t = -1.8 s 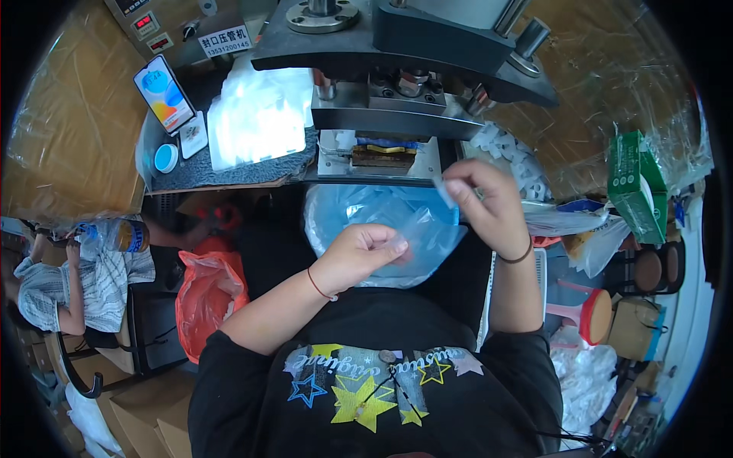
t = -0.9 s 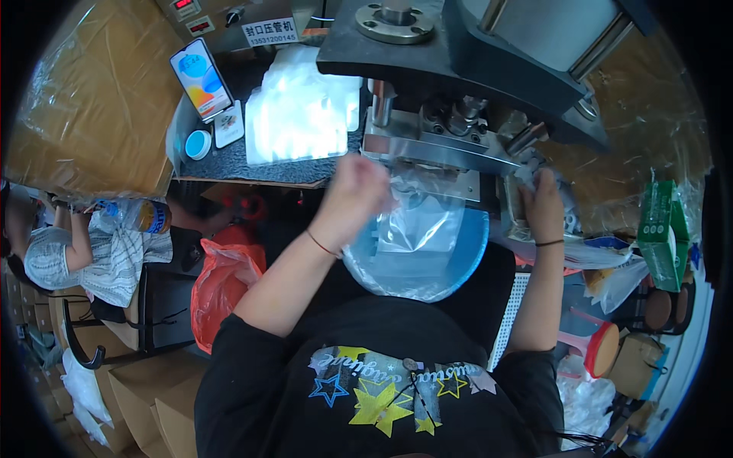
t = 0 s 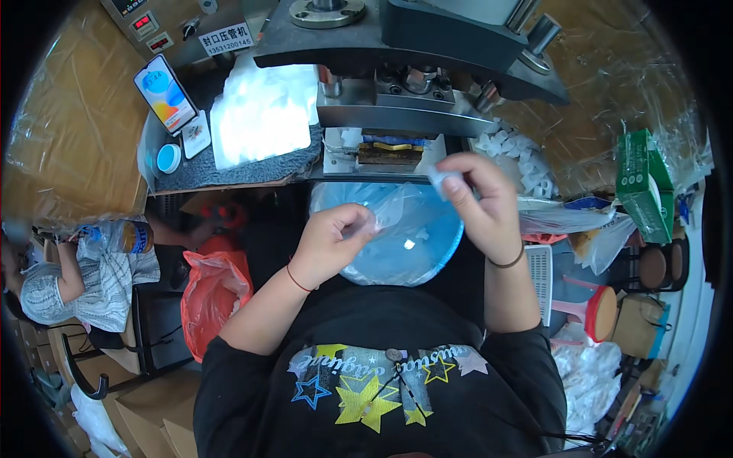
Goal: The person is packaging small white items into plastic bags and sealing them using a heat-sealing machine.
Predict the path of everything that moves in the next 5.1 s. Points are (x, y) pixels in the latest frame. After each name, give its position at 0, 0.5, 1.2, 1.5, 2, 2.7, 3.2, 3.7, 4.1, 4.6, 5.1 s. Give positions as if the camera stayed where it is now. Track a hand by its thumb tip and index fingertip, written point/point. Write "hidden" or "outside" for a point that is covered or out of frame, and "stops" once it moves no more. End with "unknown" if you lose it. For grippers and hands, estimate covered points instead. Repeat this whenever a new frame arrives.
clear plastic bag: (401, 210) (422, 232) (422, 223) (429, 243) (393, 190) (398, 197) hidden hidden hidden hidden hidden
clear plastic bag: hidden hidden hidden hidden hidden (365, 186) (421, 230) (394, 183) (391, 201) (391, 201) hidden
clear plastic bag: hidden hidden hidden hidden hidden hidden hidden hidden hidden (327, 173) (403, 210)
small white plastic spout: (438, 180) (443, 198) (455, 188) (443, 217) hidden hidden hidden hidden hidden hidden hidden
small white plastic spout: hidden hidden hidden hidden hidden (424, 189) (432, 205) (395, 146) hidden hidden hidden
small white plastic spout: hidden hidden hidden hidden hidden hidden hidden hidden (489, 153) (430, 193) (421, 172)
left hand: (377, 228)/(372, 229) (408, 253)/(416, 253) (395, 236)/(394, 243) (412, 252)/(416, 259) (379, 194)/(383, 187) (338, 204)/(340, 202) (392, 232)/(401, 235) (378, 193)/(383, 193) (335, 155)/(325, 145) (310, 189)/(316, 187) (389, 219)/(390, 225)
right hand: (439, 184)/(434, 168) (448, 191)/(444, 190) (461, 187)/(459, 183) (447, 204)/(445, 197) (490, 164)/(492, 143) (434, 193)/(431, 183) (435, 198)/(433, 193) (491, 158)/(490, 140) (489, 160)/(492, 145) (438, 192)/(437, 183) (425, 174)/(432, 170)

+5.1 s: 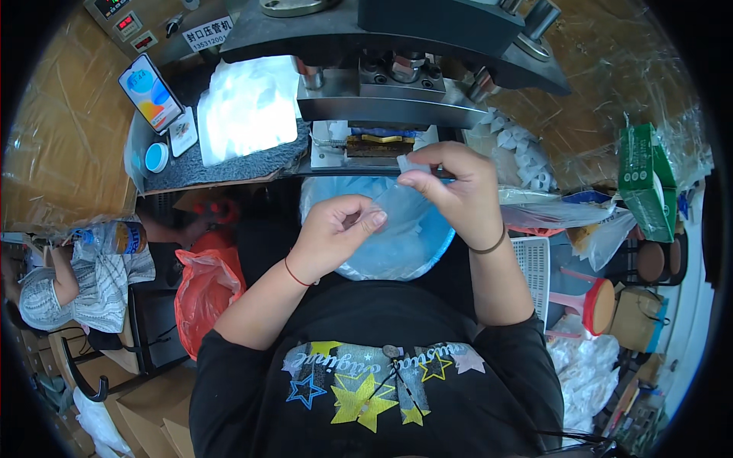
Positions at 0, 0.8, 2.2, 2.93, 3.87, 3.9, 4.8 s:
clear plastic bag: (395, 206) (383, 193) hidden hidden hidden hidden hidden
clear plastic bag: hidden hidden (384, 189) (378, 208) hidden hidden hidden
clear plastic bag: hidden hidden hidden (323, 173) (405, 219) (403, 216) (384, 203)
small white plastic spout: hidden hidden hidden (450, 179) (419, 183) (413, 175) hidden
left hand: (379, 216)/(381, 222) (341, 164)/(329, 149) (380, 200)/(390, 188) (303, 191)/(313, 179) (401, 241)/(412, 243) (396, 235)/(407, 234) (288, 185)/(299, 185)
right hand: (415, 170)/(423, 165) (495, 162)/(496, 145) (507, 171)/(513, 157) (463, 176)/(459, 171) (463, 164)/(458, 150) (478, 160)/(476, 145) (477, 175)/(473, 164)

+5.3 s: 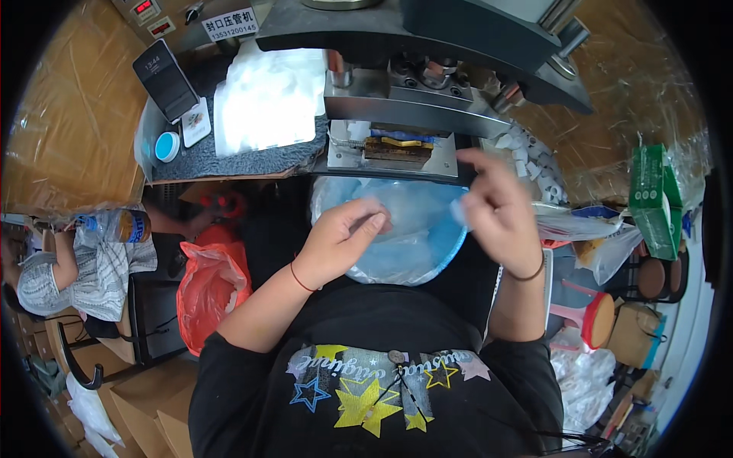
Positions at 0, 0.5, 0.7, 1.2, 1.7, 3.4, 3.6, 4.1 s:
clear plastic bag: (403, 218) (411, 216) (428, 237) (397, 198) (397, 198) hidden hidden hidden
clear plastic bag: hidden hidden hidden hidden (345, 197) (400, 187) (402, 196) (402, 196)
small white plastic spout: (460, 211) (429, 190) (450, 202) hidden hidden hidden hidden hidden
small white plastic spout: hidden hidden hidden hidden hidden (505, 188) (503, 193) (520, 177)
left hand: (381, 217)/(386, 222) (398, 235)/(399, 239) (410, 249)/(418, 252) (343, 152)/(334, 135) (321, 202)/(325, 197) (391, 197)/(401, 187) (331, 148)/(316, 122) (328, 205)/(333, 200)
right hand: (469, 199)/(462, 189) (445, 192)/(442, 184) (464, 201)/(454, 186) (518, 170)/(520, 154) (503, 184)/(506, 173) (508, 188)/(513, 180) (508, 195)/(509, 189) (512, 182)/(507, 175)

